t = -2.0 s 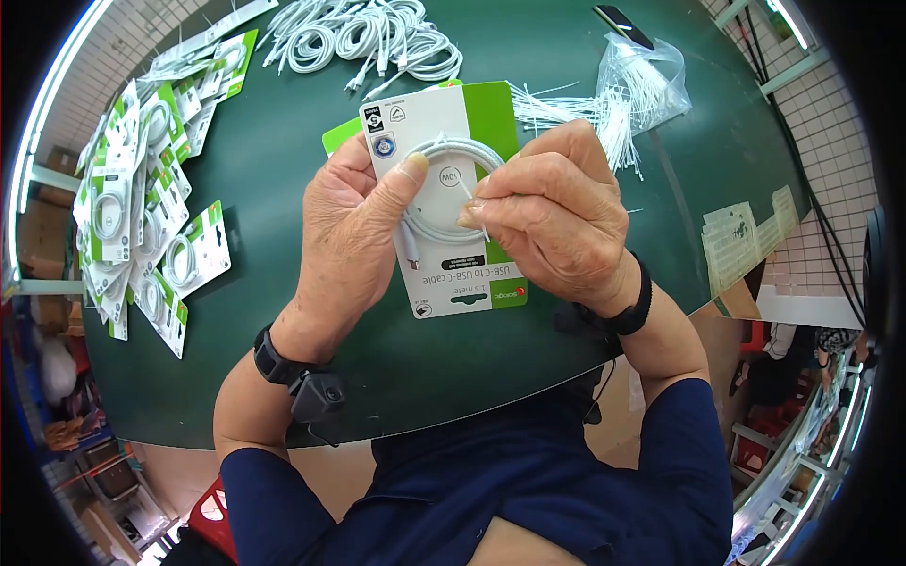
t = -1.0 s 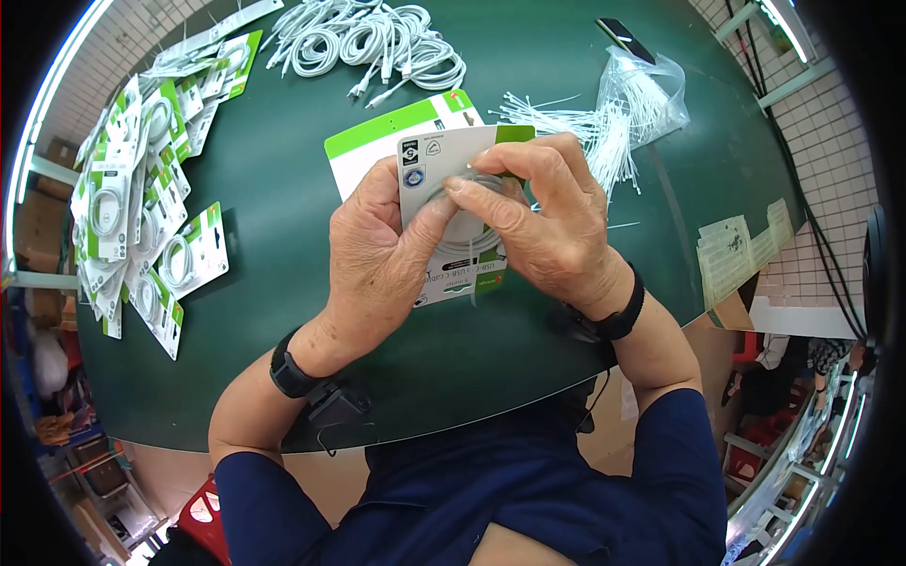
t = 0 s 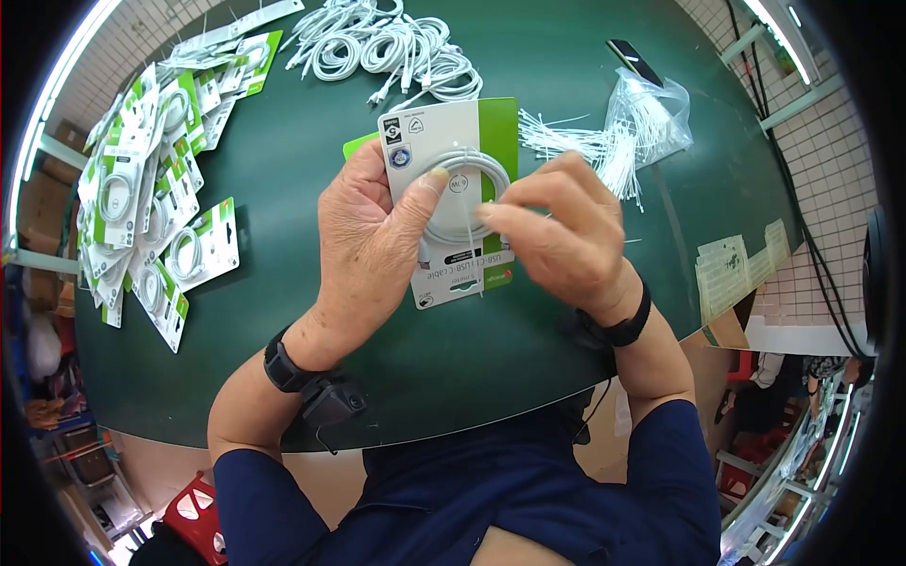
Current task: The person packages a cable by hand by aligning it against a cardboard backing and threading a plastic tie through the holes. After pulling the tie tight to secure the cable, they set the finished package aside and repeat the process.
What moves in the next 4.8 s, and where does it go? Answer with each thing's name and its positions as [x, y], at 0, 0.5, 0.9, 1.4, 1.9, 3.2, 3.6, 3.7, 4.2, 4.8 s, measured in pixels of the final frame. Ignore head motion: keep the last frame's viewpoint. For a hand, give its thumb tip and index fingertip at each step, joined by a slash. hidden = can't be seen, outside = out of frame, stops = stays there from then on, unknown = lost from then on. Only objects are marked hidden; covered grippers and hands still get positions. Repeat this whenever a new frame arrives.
green and white card with coiled cable attached: [453, 202] [477, 214] [476, 215] [475, 224] [484, 244] [485, 236] [483, 235] [483, 235] [481, 239] [474, 237]
white zip tie: [473, 246] [498, 266] [513, 264] [520, 235] [513, 161] [497, 199] [494, 201] [495, 201] [496, 218] [492, 219]
left hand: [437, 172]/[433, 139] [466, 201]/[460, 161] [465, 206]/[459, 165] [465, 203]/[459, 167] [478, 219]/[473, 185] stops
right hand: [519, 205]/[502, 201] [498, 227]/[487, 220] [489, 230]/[493, 222] [491, 225]/[497, 213] [507, 190]/[513, 176] [509, 232]/[502, 228] [505, 232]/[501, 230] [506, 228]/[501, 226] [504, 207]/[505, 197] [516, 207]/[512, 189]

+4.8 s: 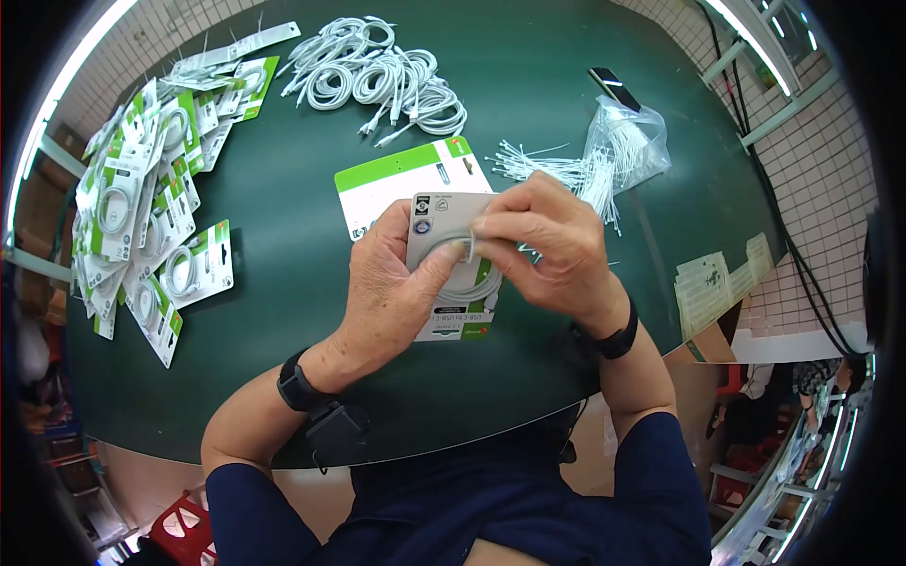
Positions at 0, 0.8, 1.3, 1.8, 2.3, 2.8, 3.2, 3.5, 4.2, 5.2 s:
green and white card with coiled cable attached: [456, 263] [466, 285] [463, 294] [432, 272] [449, 225] [445, 224] [481, 207] [383, 162] [117, 145] [117, 145]
white zip tie: [471, 246] [486, 272] [484, 270] [444, 238] [456, 178] [458, 177] [494, 156] [385, 95] hidden hidden
left hand: [459, 246]/[451, 215] [481, 274]/[471, 234] [484, 279]/[471, 237] [446, 219]/[433, 204] [435, 203]/[425, 177] [436, 204]/[429, 173] [458, 265]/[466, 244] [327, 215]/[340, 204] [331, 120]/[337, 112] [437, 188]/[454, 154]
right hand: [494, 234]/[490, 219] [492, 231]/[496, 237] [481, 221]/[509, 221] [512, 183]/[509, 174] [484, 209]/[465, 197] [486, 216]/[475, 196] [520, 193]/[504, 178] [514, 188]/[499, 171] [470, 221]/[466, 213] [506, 195]/[478, 192]

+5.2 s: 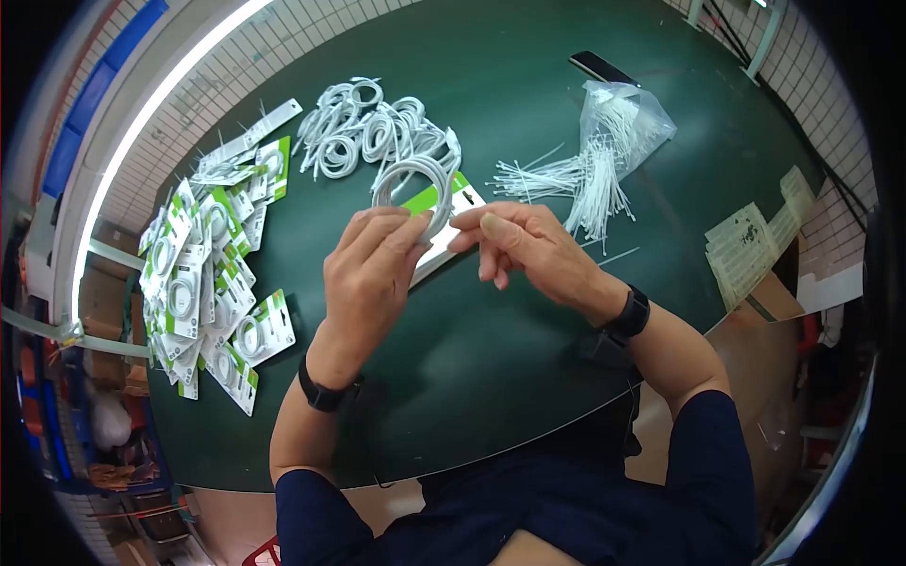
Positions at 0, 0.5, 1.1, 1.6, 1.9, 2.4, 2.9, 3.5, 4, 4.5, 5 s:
coiled white USB cable: [412, 197] [456, 243] [460, 225] [451, 279] [461, 291] [463, 306] [451, 250] [446, 256] [446, 263] [458, 277] [478, 192]
left hand: [420, 236]/[422, 206] [449, 290]/[466, 257] [444, 262]/[457, 245] [413, 251]/[446, 237] [441, 268]/[464, 251] [452, 302]/[457, 270] [490, 311]/[474, 240] [476, 296]/[473, 282] [468, 309]/[471, 300] [460, 317]/[478, 304] [431, 261]/[418, 219]
right hand: [477, 227]/[458, 229] [475, 240]/[460, 230] [492, 211]/[466, 217] [462, 249]/[456, 286] [462, 255]/[468, 291] [461, 304]/[479, 294] [467, 241]/[466, 268] [470, 245]/[464, 265] [480, 300]/[462, 274] [494, 317]/[484, 283] [498, 239]/[500, 228]

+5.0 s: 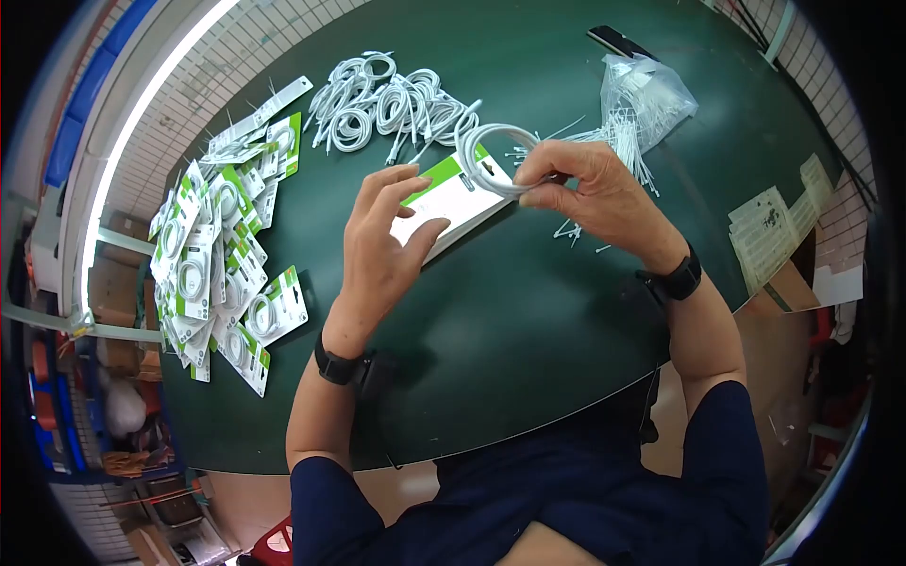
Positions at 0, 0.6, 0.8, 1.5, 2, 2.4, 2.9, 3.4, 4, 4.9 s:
coiled white USB cable: [501, 158] [512, 149] [520, 130] [465, 201] [453, 248] [468, 213] [455, 226] [448, 235] [451, 232] [408, 216]
green and white backing card: [446, 200] [451, 196] [447, 198] [449, 274] [432, 282] [460, 230] [453, 237] [448, 249] [450, 242] [426, 220]
left hand: [450, 231]/[437, 186] [435, 225]/[421, 174] [410, 214]/[409, 191] [475, 319]/[467, 290] [440, 304]/[462, 290] [464, 269]/[475, 250] [459, 259]/[467, 235] [438, 235]/[445, 221] [443, 236]/[448, 223] [400, 220]/[400, 211]
right hand: [522, 208]/[524, 196] [524, 186]/[527, 174] [530, 180]/[533, 163] [484, 244]/[482, 227] [478, 291]/[467, 285] [496, 258]/[488, 239] [481, 271]/[469, 251] [474, 278]/[465, 262] [473, 274]/[463, 262] [548, 165]/[554, 155]

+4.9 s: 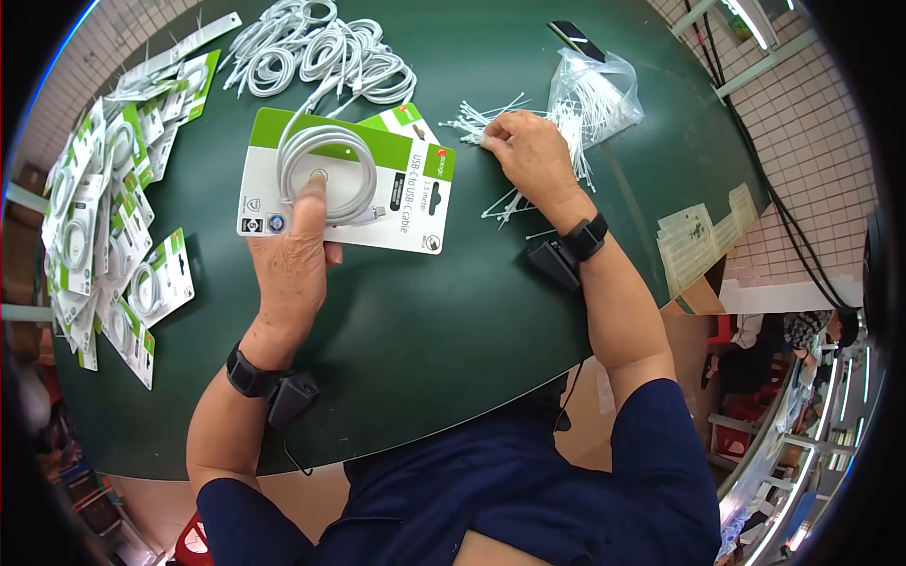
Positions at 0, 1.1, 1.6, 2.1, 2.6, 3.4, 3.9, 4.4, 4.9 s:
coiled white USB cable: [327, 174] [471, 339] [498, 364] [513, 385] [512, 373] [539, 396] [539, 399] [542, 394] [546, 389]
green and white backing card: [347, 181] [451, 313] [459, 336] [455, 335] [447, 327] [463, 361] [462, 371] [463, 366] [464, 362]
white zip tie: [488, 139] [522, 93] [522, 112] [481, 159] [462, 176] [480, 234] [471, 262] [458, 279] [452, 287]
left hand: [317, 178]/[317, 167] [428, 314]/[443, 273] [428, 337]/[456, 302] [418, 338]/[450, 306] [416, 326]/[447, 298] [433, 349]/[469, 329] [435, 353]/[468, 331] unknown
right hand: [486, 140]/[494, 132] [524, 95]/[523, 88] [526, 99]/[524, 88] [478, 145]/[458, 130] [458, 185]/[445, 183] [451, 263]/[450, 238] [441, 301]/[444, 273] [434, 309]/[438, 291] [450, 317]/[443, 300]

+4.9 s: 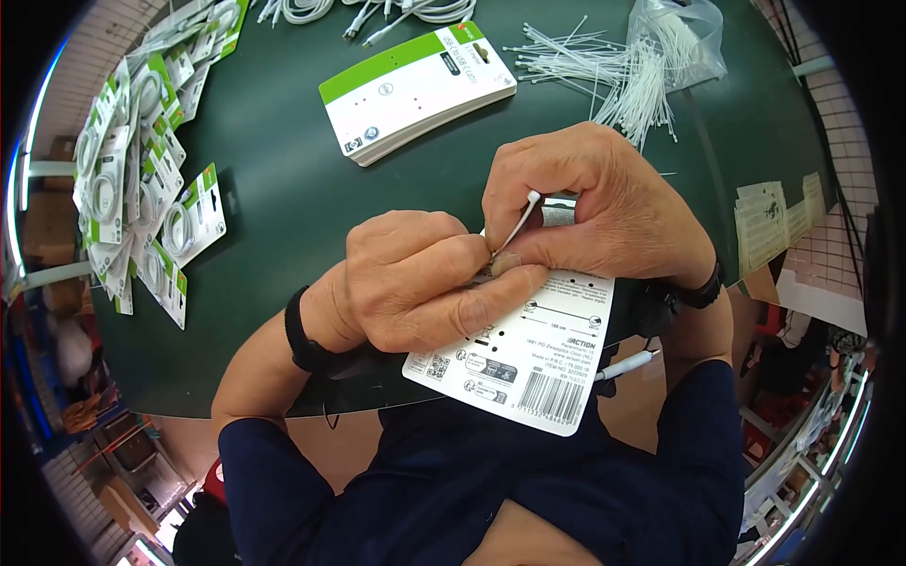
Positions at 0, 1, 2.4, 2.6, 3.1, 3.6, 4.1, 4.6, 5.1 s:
coiled white USB cable: [612, 371] [406, 99] [424, 105] [423, 90] [418, 78] [431, 89] [437, 100] [432, 96] [453, 109]
green and white backing card: [521, 323] [422, 100] [429, 105] [426, 90] [424, 80] [434, 91] [439, 94] [434, 89] [453, 106]
white zip tie: [517, 229] [422, 198] [441, 210] [448, 209] [443, 217] [447, 230] [451, 233] [453, 237] [487, 122]
left hand: [497, 291]/[537, 273] [401, 108]/[378, 75] [405, 125]/[400, 90] [404, 118]/[394, 83] [400, 103]/[396, 70] [413, 112]/[404, 78] [414, 117]/[406, 79] [413, 116]/[413, 82] [438, 129]/[440, 102]
right hand: [511, 266]/[505, 244] [458, 196]/[428, 180] [453, 189]/[446, 176] [455, 183]/[450, 169] [446, 203]/[443, 193] [444, 215]/[440, 207] [442, 217]/[442, 211] [442, 219]/[445, 215] [470, 150]/[487, 121]

